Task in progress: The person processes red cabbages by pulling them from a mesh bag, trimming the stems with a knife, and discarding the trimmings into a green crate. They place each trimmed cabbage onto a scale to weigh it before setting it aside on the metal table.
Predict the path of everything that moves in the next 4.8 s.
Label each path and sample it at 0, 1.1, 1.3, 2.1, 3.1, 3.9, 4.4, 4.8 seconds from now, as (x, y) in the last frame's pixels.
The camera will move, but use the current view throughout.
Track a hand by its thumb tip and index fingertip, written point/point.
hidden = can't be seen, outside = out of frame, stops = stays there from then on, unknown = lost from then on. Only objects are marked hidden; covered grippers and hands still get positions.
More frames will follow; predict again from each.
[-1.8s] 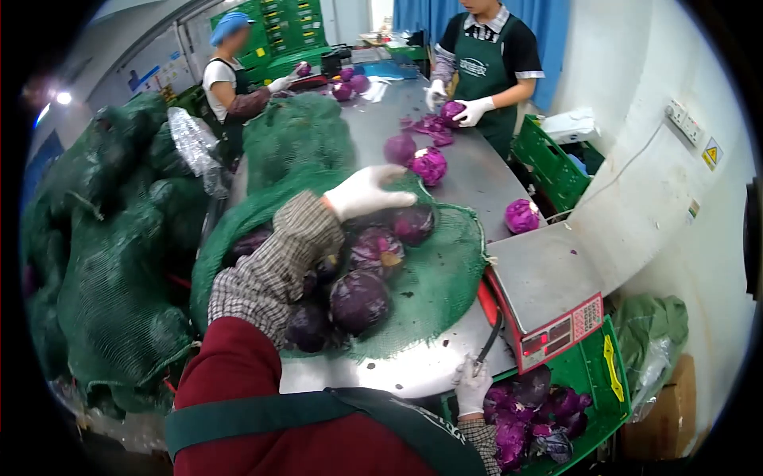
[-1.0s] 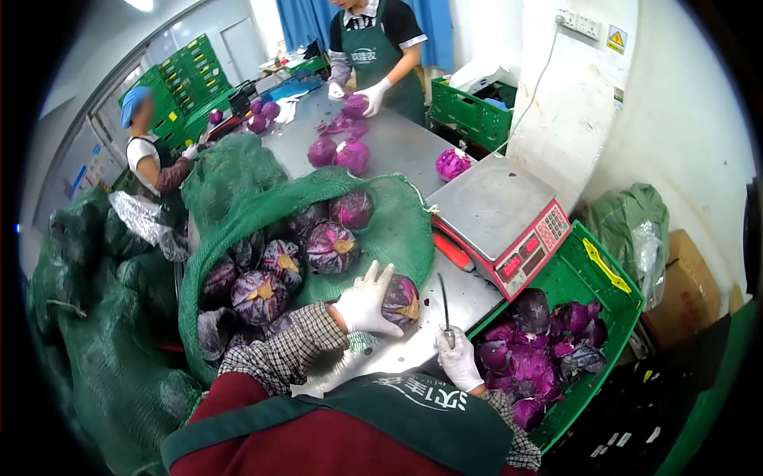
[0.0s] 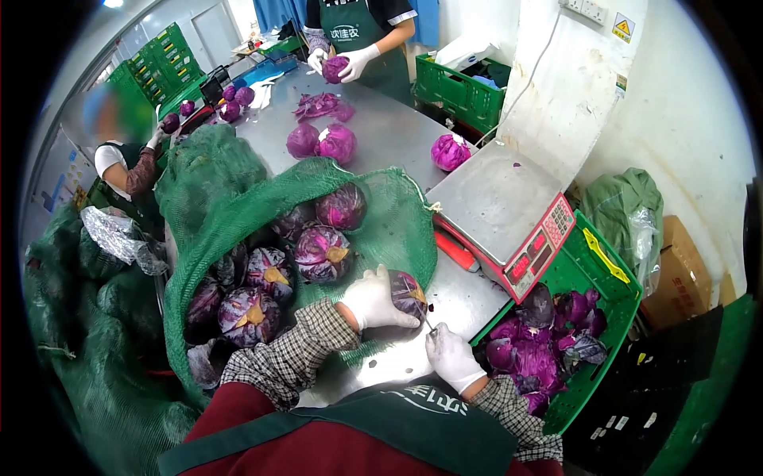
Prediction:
red cabbage: (399, 299) (380, 332) (401, 336) (454, 349) (390, 343) (406, 337) (411, 326) (419, 336)
curved knife: (427, 321) (418, 307) (440, 303) (467, 311) (572, 342) (455, 325) (535, 329) (455, 315)
left hand: (414, 325)/(376, 269) (389, 359)/(349, 300) (409, 370)/(363, 308) (451, 368)/(436, 303) (388, 321)/(377, 305) (419, 305)/(403, 302) (411, 287)/(401, 281) (421, 301)/(422, 278)
right hand: (428, 337)/(436, 336) (412, 337)/(414, 324) (427, 334)/(430, 316) (471, 338)/(476, 316) (552, 354)/(564, 346) (439, 353)/(440, 346) (511, 360)/(519, 344) (448, 345)/(451, 331)

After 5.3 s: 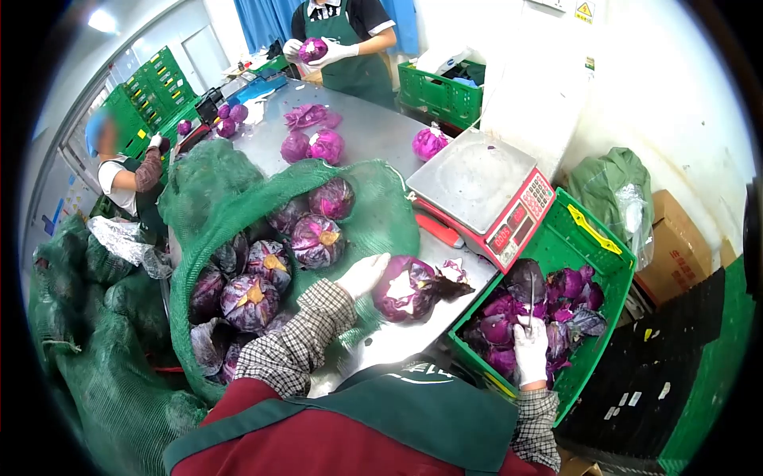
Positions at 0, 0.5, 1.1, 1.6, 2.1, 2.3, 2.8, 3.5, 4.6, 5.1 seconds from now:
red cabbage: (404, 289) (405, 294) (425, 292) (425, 288) (428, 292) (429, 303) (406, 317) (433, 311) (412, 314) (404, 311)
curved knife: (531, 305) (457, 286) (449, 280) (443, 274) (449, 256) (470, 245) (557, 298) (434, 282) (436, 303) (451, 295)
left hand: (387, 257)/(386, 259) (388, 263)/(398, 258) (418, 257)/(416, 256) (425, 253)/(420, 258) (420, 262)/(417, 256) (419, 285)/(417, 265) (413, 328)/(396, 270) (449, 328)/(420, 261) (420, 334)/(399, 273) (406, 331)/(383, 279)
right hand: (512, 324)/(516, 316) (461, 317)/(459, 309) (452, 307)/(462, 278) (446, 294)/(461, 264) (458, 270)/(457, 264) (471, 285)/(475, 264) (543, 312)/(553, 301) (447, 305)/(451, 297) (439, 322)/(445, 312) (434, 329)/(449, 296)

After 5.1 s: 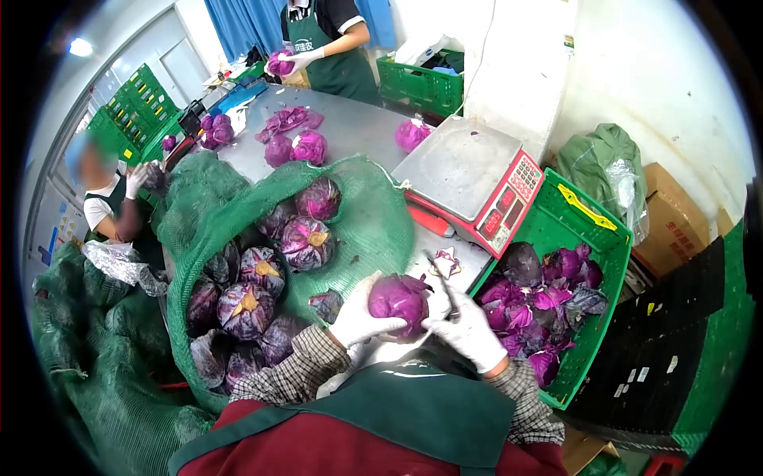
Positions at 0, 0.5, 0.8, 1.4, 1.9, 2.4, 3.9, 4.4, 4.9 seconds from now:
red cabbage: (398, 306) (394, 306) (409, 316) (401, 308) (405, 307) (396, 295) (390, 305) (377, 321) (392, 335)
curved knife: (444, 286) (494, 286) (430, 279) (465, 278) (421, 283) (487, 296) hidden (529, 273) (405, 290)
purple cabbage leaf: hidden hidden hidden hidden hidden hidden (429, 296) (471, 315) (518, 335)
left hand: (402, 326)/(375, 275) (398, 325)/(372, 276) (412, 342)/(397, 282) (403, 317)/(377, 273) (404, 323)/(405, 272) (393, 290)/(385, 262) (396, 322)/(377, 283) (376, 344)/(368, 296) (386, 358)/(387, 307)
right hand: (429, 321)/(443, 287) (472, 310)/(484, 291) (424, 296)/(432, 287) (462, 304)/(462, 285) (425, 306)/(418, 287) (479, 328)/(478, 318) (451, 289)/(451, 281) (511, 303)/(515, 290) (401, 321)/(405, 306)

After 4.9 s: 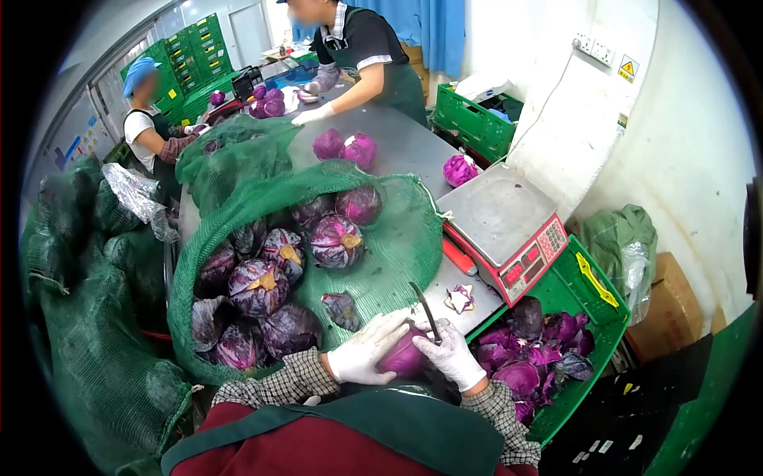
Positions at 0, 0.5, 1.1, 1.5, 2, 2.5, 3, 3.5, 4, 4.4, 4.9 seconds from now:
red cabbage: (403, 351) (392, 343) (375, 332) (370, 338) (395, 337) (406, 332) (409, 325) (401, 315) (410, 299) (410, 311) (389, 291)
curved knife: (427, 313) (432, 307) (511, 315) (429, 317) (426, 307) (434, 302) (443, 296) (465, 298) (460, 317) (438, 302) (436, 308)
left hand: (390, 371)/(409, 324) (397, 378)/(385, 314) (381, 359)/(365, 303) (378, 356)/(360, 305) (407, 353)/(388, 299) (404, 360)/(401, 294) (415, 362)/(404, 297) (421, 324)/(384, 274) (417, 322)/(390, 258) (411, 341)/(404, 280) (388, 287)/(379, 268)
right hand: (415, 341)/(421, 328) (424, 328)/(425, 328) (489, 342)/(494, 333) (425, 339)/(422, 331) (418, 337)/(415, 322) (422, 330)/(424, 316) (429, 326)/(430, 317) (444, 322)/(444, 318) (448, 347)/(442, 340) (441, 329)/(441, 318) (430, 331)/(432, 324)

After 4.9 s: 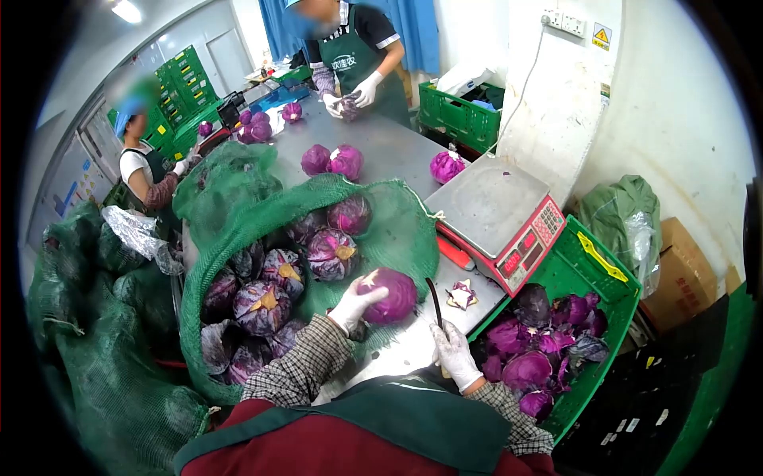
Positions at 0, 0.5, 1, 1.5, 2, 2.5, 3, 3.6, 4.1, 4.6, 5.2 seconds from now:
red cabbage: (387, 296) (412, 315) (421, 318) (428, 327) (437, 320) (443, 329) (443, 318) (437, 334) (447, 331) (407, 333) (438, 327)
curved knife: (436, 307) hidden hidden hidden (433, 327) (432, 324) (431, 322) (472, 320) (459, 320) (466, 314) (446, 324)
left hand: (384, 293)/(375, 275) (403, 303)/(406, 295) (425, 313)/(414, 299) (437, 348)/(409, 298) (444, 349)/(421, 292) (442, 357)/(430, 297) (446, 347)/(432, 292) (437, 364)/(428, 299) (448, 359)/(439, 297) (405, 363)/(391, 303) (445, 354)/(425, 299)
right hand: (432, 331)/(435, 323) (414, 339)/(433, 308) (458, 326)/(462, 317) (542, 322)/(549, 313) (453, 344)/(452, 326) (478, 296)/(485, 292) (450, 337)/(454, 326) (470, 341)/(471, 326) (460, 346)/(466, 329) (463, 345)/(462, 334) (455, 351)/(461, 332)

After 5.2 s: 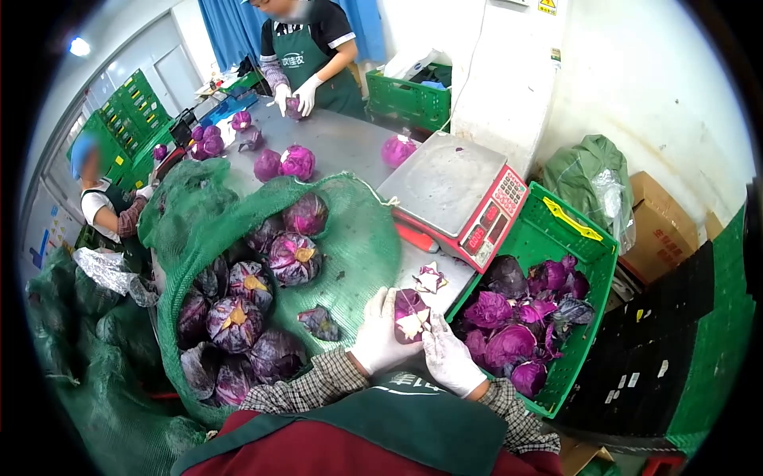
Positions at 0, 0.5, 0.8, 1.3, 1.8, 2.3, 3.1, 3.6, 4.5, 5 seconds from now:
red cabbage: (408, 317) (418, 308) (401, 319) (375, 336) (383, 323) (366, 303) (366, 293) (373, 302) (421, 172) (336, 219)
curved knife: (415, 312) hidden hidden hidden (462, 292) (408, 313) (432, 283) (439, 290) (460, 317) (525, 266)
purple cabbage leaf: hidden hidden hidden (433, 310) (513, 302) (513, 302) (513, 302) (513, 302) (513, 302) hidden
left hand: (420, 343)/(389, 289) (430, 335)/(403, 283) (400, 356)/(376, 295) (370, 333)/(369, 313) (368, 316)/(380, 295) (345, 296)/(363, 286) (323, 284)/(366, 266) (307, 284)/(374, 275) (427, 170)/(400, 146) (330, 208)/(330, 200)
right hand: (429, 338)/(433, 317) (440, 304)/(443, 306) (441, 310)/(443, 310) (475, 302)/(474, 290) (452, 329)/(457, 301) (408, 347)/(409, 340) (418, 319)/(419, 291) (408, 327)/(419, 289) (447, 352)/(440, 339) (506, 282)/(507, 277)

